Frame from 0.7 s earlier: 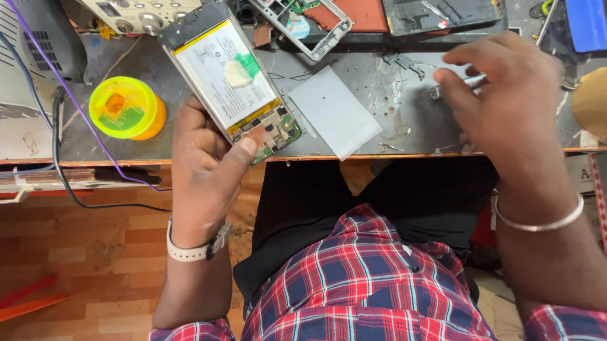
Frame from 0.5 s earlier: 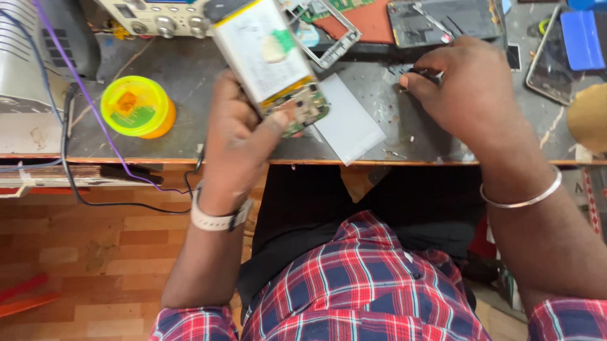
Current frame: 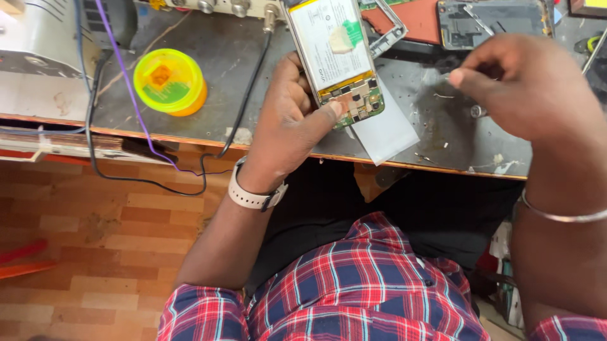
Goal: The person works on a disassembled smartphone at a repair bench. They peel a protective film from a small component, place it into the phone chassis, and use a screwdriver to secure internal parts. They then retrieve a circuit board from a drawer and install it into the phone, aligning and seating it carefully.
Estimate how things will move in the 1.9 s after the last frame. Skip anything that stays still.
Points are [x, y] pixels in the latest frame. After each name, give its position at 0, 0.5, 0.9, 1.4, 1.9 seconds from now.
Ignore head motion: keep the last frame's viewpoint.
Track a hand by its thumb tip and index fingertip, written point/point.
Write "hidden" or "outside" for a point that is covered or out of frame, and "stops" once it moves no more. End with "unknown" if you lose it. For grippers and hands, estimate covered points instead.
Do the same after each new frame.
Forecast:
opened smartphone with exposed battery: [334, 52] [351, 68] [391, 185] [379, 201] [377, 206]
small black phone component: [442, 78] [435, 94] [428, 110] [419, 132] [385, 159]
left hand: [338, 104]/[323, 52] [371, 118]/[341, 71] [342, 135]/[381, 147] [377, 167]/[380, 158] [380, 174]/[383, 155]
right hand: [457, 77]/[471, 74] [408, 116]/[400, 114] [435, 131]/[425, 138] [437, 149]/[441, 128] [405, 163]/[403, 150]

